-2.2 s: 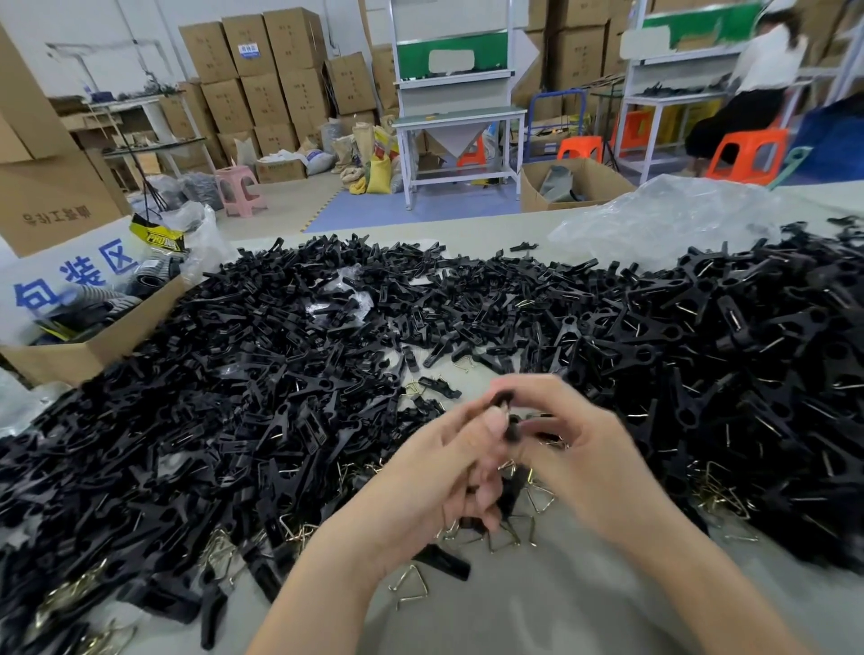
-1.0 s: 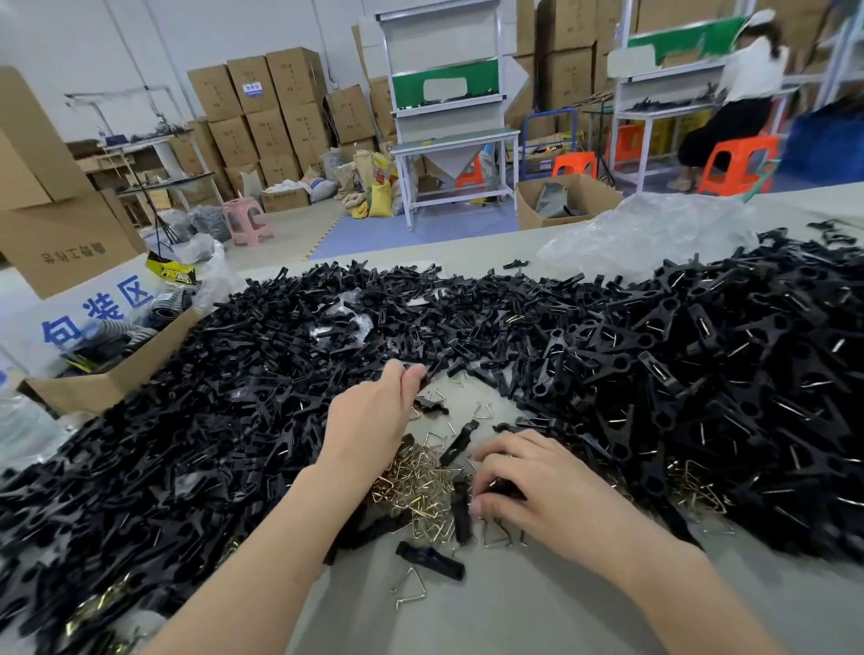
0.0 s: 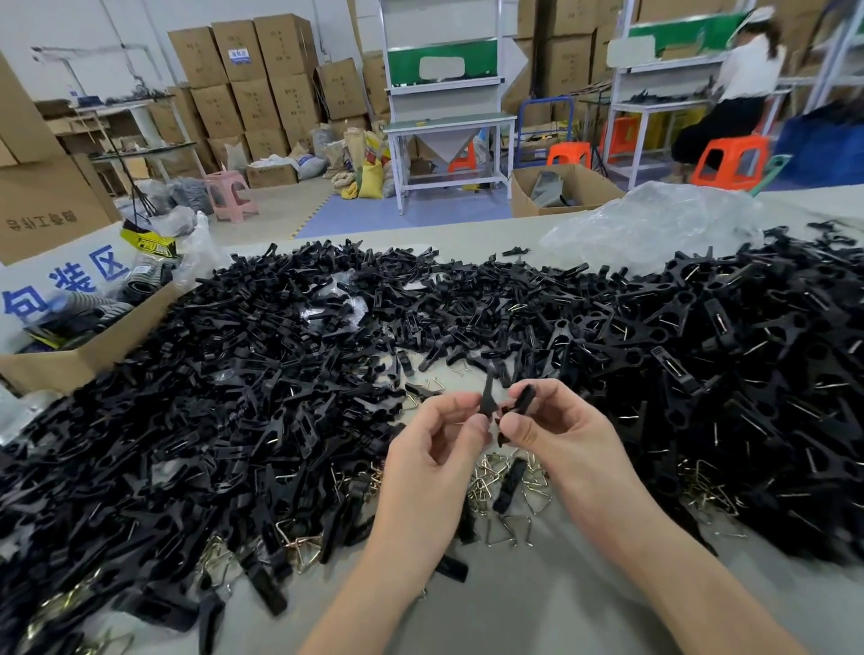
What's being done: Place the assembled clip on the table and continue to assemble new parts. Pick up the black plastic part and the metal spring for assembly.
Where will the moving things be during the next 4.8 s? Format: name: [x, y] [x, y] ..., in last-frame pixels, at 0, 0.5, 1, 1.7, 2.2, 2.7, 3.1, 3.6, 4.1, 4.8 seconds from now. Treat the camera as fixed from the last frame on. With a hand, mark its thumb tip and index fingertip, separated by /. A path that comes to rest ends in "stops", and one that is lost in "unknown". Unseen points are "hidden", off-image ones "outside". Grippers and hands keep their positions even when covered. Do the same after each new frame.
black plastic clip half: [524, 398] [524, 403] [528, 409] [518, 405] [490, 437] [488, 438] [487, 488] [507, 474] hidden hidden
black plastic clip half: [487, 396] [500, 396] [509, 397] [511, 395] [478, 424] [477, 426] [453, 474] [453, 466] hidden hidden
left hand: [478, 420]/[483, 404] [495, 426]/[493, 418] [496, 432]/[494, 426] [444, 451]/[435, 460] [462, 421]/[460, 447] [474, 433]/[464, 457] [506, 477]/[531, 477] [494, 461]/[492, 483] [477, 427]/[470, 396] [399, 373]/[371, 369]
right hand: [501, 428]/[503, 398] [490, 429]/[514, 408] [498, 410]/[478, 400] [491, 427]/[493, 388] [473, 462]/[463, 415] [484, 456]/[471, 415] [465, 488]/[425, 453] [463, 495]/[442, 413] [623, 341]/[563, 347] [542, 390]/[504, 388]

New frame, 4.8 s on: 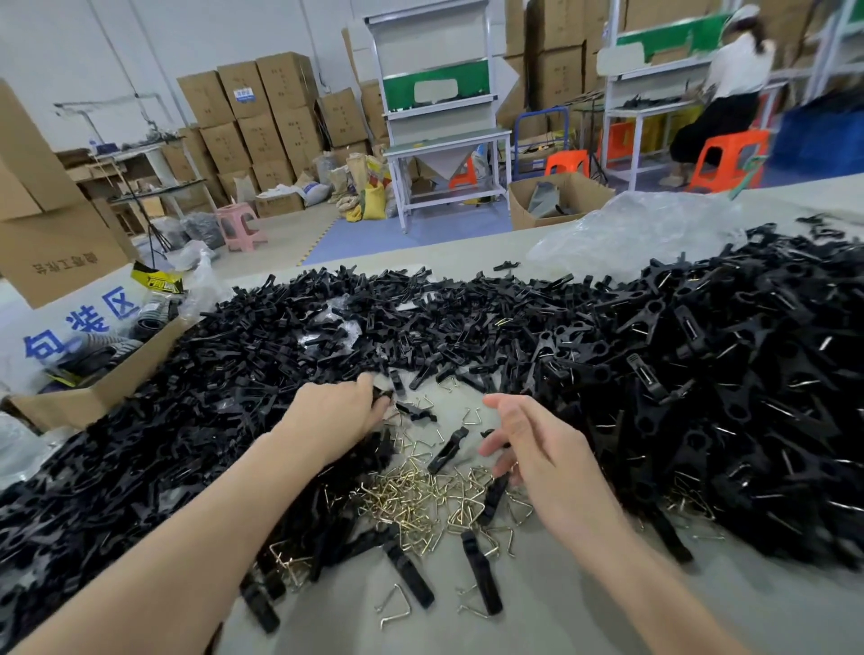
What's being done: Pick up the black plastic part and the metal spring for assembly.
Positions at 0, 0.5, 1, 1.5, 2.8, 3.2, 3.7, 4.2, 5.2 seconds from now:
black plastic clip: hidden hidden hidden hidden [481, 424] [477, 416] [491, 414] [482, 420] [451, 470]
left hand: [388, 393]/[361, 390] [345, 348]/[328, 373] [392, 348]/[404, 390] [445, 405]/[462, 424] [470, 427]/[475, 411] [437, 420]/[443, 405] [447, 465]/[442, 465] [452, 427]/[451, 422] [482, 447]/[509, 453]
right hand: [511, 404]/[478, 403] [490, 418]/[468, 403] [488, 406]/[461, 392] [453, 446]/[426, 434] [483, 424]/[464, 406] [483, 423]/[477, 393] [491, 421]/[494, 390] [484, 434]/[480, 396] [453, 478]/[435, 447]

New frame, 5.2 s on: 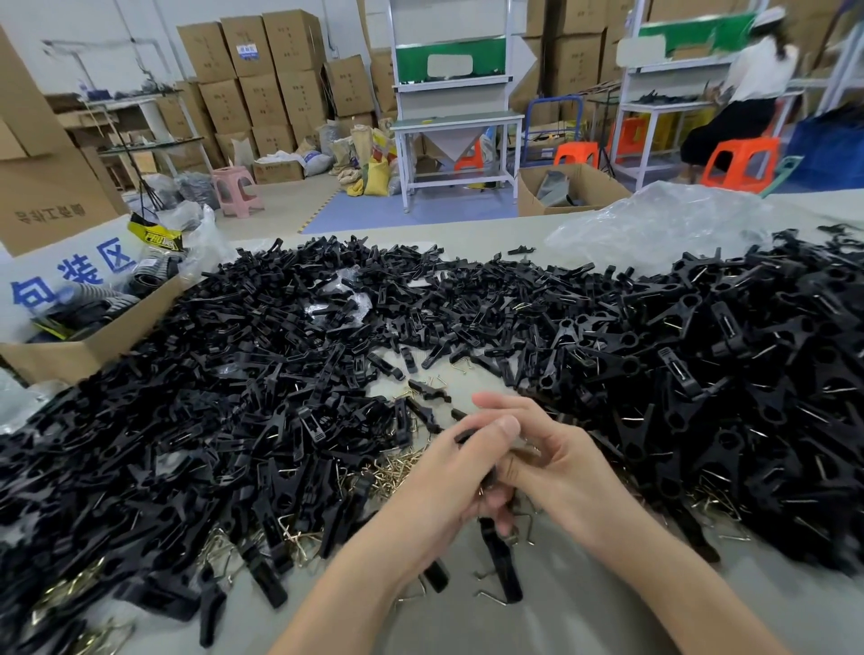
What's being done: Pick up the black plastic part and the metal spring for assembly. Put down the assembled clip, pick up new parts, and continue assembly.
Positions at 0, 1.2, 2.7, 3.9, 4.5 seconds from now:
black plastic clip half: hidden hidden [513, 405] [517, 429] [513, 431]
black plastic clip half: hidden hidden [461, 390] [501, 414] [496, 416]
left hand: [520, 430]/[544, 439] [436, 381]/[440, 365] [468, 408]/[485, 395] [493, 426]/[523, 400] [491, 421]/[527, 401]
right hand: [481, 460]/[462, 428] [550, 372]/[507, 378] [514, 407]/[498, 393] [525, 429]/[522, 428] [528, 431]/[516, 427]

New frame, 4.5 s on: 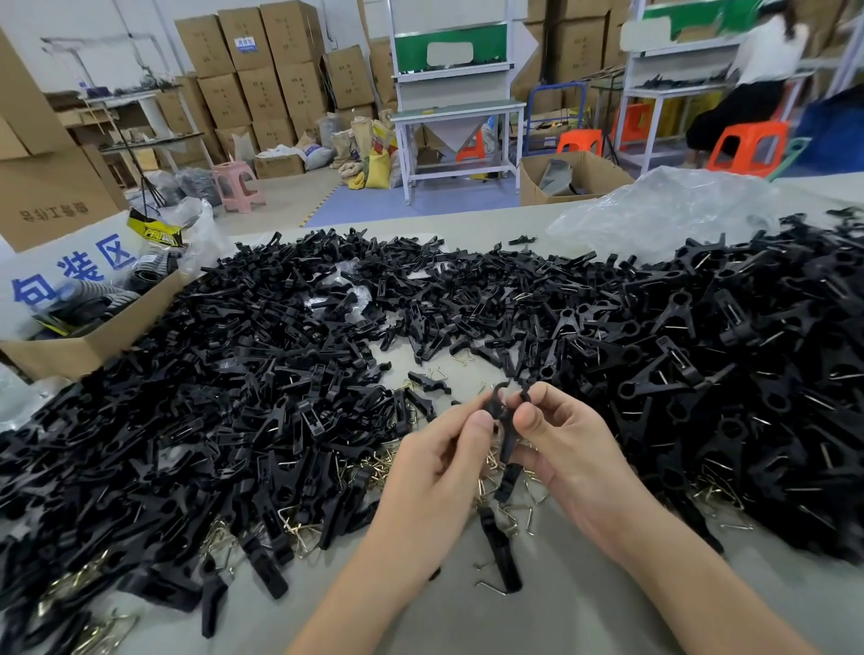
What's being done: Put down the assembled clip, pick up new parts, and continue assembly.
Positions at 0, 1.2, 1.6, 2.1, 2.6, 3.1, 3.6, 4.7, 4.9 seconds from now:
black plastic clip half: [510, 421] [476, 431] [512, 400] [509, 402] [508, 402] [491, 424] [500, 416] [506, 399] [508, 398]
black plastic clip half: [494, 406] [462, 416] [497, 388] [495, 388] [494, 389] [477, 411] [480, 403] [491, 384] [495, 382]
metal wire spring: hidden hidden hidden hidden hidden [444, 418] [441, 393] [463, 397] [471, 398]
left hand: [488, 412]/[525, 391] [496, 440]/[481, 409] [465, 459]/[453, 430] [433, 414]/[432, 423] [438, 417]/[453, 389] [431, 405]/[448, 385] [433, 394]/[458, 371] [456, 400]/[481, 403] [455, 402]/[483, 399]
right hand: [524, 422]/[514, 418] [488, 426]/[473, 400] [527, 391]/[509, 371] [528, 393]/[508, 371] [525, 395]/[507, 378] [505, 408]/[483, 393] [516, 403]/[480, 388] [520, 395]/[504, 373] [522, 396]/[507, 373]

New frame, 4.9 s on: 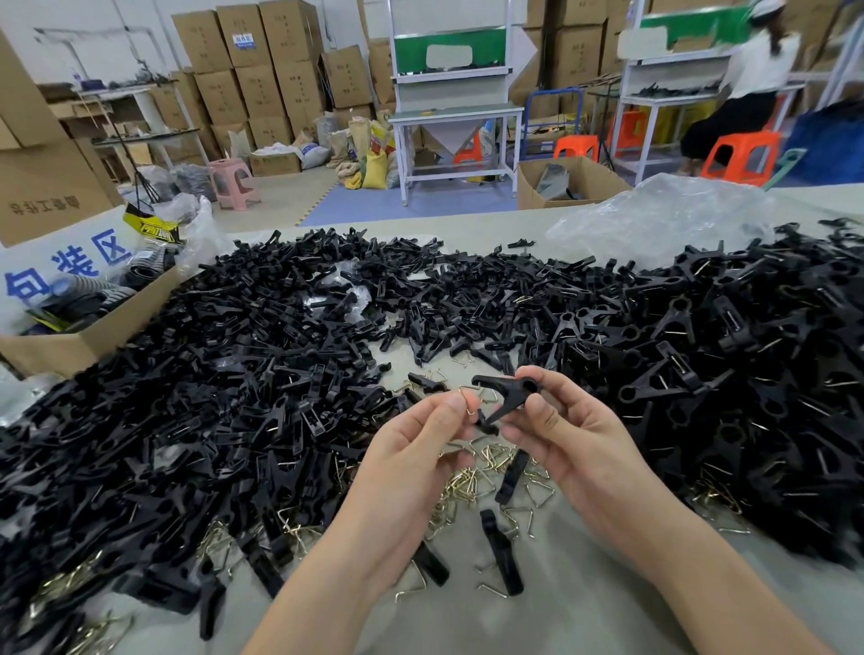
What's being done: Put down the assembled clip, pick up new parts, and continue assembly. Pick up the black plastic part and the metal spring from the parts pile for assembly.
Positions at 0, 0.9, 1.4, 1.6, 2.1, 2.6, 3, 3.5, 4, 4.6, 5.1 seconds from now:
black plastic clip half: [512, 400] [510, 408] [514, 417] [500, 440] [467, 416] [474, 465] hidden hidden hidden hidden hidden
black plastic clip half: [498, 384] [493, 392] [494, 400] [476, 429] [448, 455] [442, 439] hidden hidden hidden hidden hidden
metal wire spring: [475, 400] [488, 411] [500, 421] hidden hidden hidden hidden hidden hidden hidden hidden
black plastic clip half: hidden hidden hidden hidden hidden hidden hidden hidden [346, 347] [472, 395] [459, 392]
left hand: [459, 403]/[486, 401] [483, 408]/[516, 402] [503, 426]/[506, 421] [499, 444]/[498, 424] [492, 425]/[505, 470] [488, 406]/[496, 481] [471, 396]/[505, 396] [389, 384]/[374, 359] [352, 340]/[348, 333] [475, 394]/[498, 404] [456, 392]/[472, 403]
right hand: [526, 398]/[511, 375] [518, 403]/[498, 381] [527, 407]/[491, 386] [504, 427]/[469, 404] [483, 449]/[447, 421] [473, 450]/[441, 435] [662, 332]/[577, 321] [537, 391]/[497, 390] [535, 393]/[495, 388] [485, 413]/[456, 389] [480, 439]/[456, 418]

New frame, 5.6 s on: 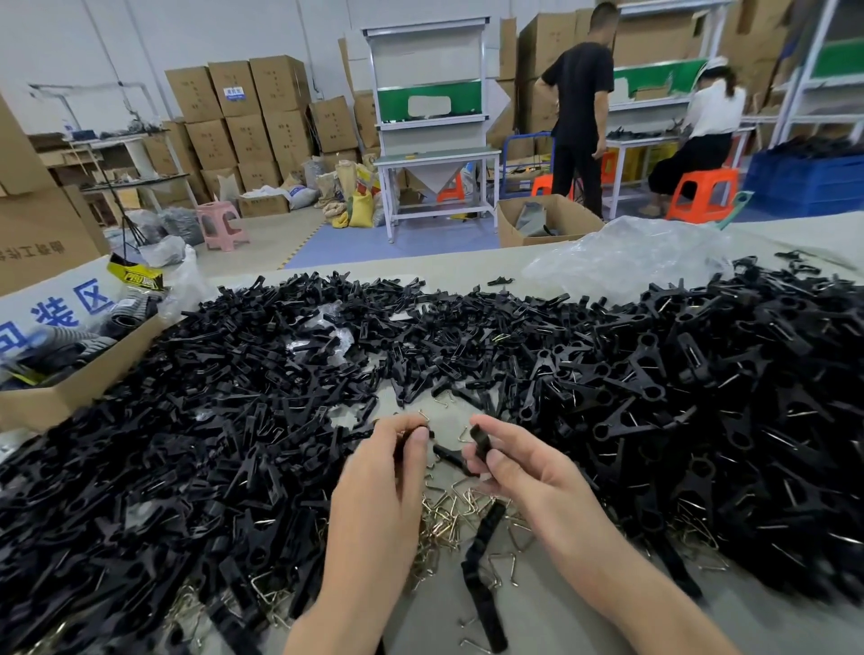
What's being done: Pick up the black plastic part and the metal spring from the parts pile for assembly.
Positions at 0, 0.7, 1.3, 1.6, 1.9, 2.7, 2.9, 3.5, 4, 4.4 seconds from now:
black plastic clip half: [481, 443] [477, 446] [477, 453] [480, 462] [480, 460] [475, 469] [476, 470] [494, 450] [485, 453] [492, 443]
black plastic clip half: [406, 440] [462, 436] [465, 444] [469, 451] [462, 445] [465, 452] [467, 456] [483, 435] [476, 438] [486, 423]
left hand: [424, 431]/[432, 429] [460, 451]/[462, 429] [460, 451]/[466, 439] [463, 458]/[478, 449] [433, 449]/[440, 422] [454, 455]/[469, 439] [459, 462]/[475, 450] [460, 489]/[456, 459] [465, 497]/[454, 504] [433, 463]/[448, 452]
right hand: [486, 462]/[469, 426] [474, 454]/[460, 424] [478, 462]/[472, 409] [484, 462]/[474, 426] [492, 450]/[484, 427] [484, 463]/[475, 426] [482, 465]/[472, 426] [508, 437]/[499, 416] [497, 450]/[490, 425] [506, 436]/[501, 410]

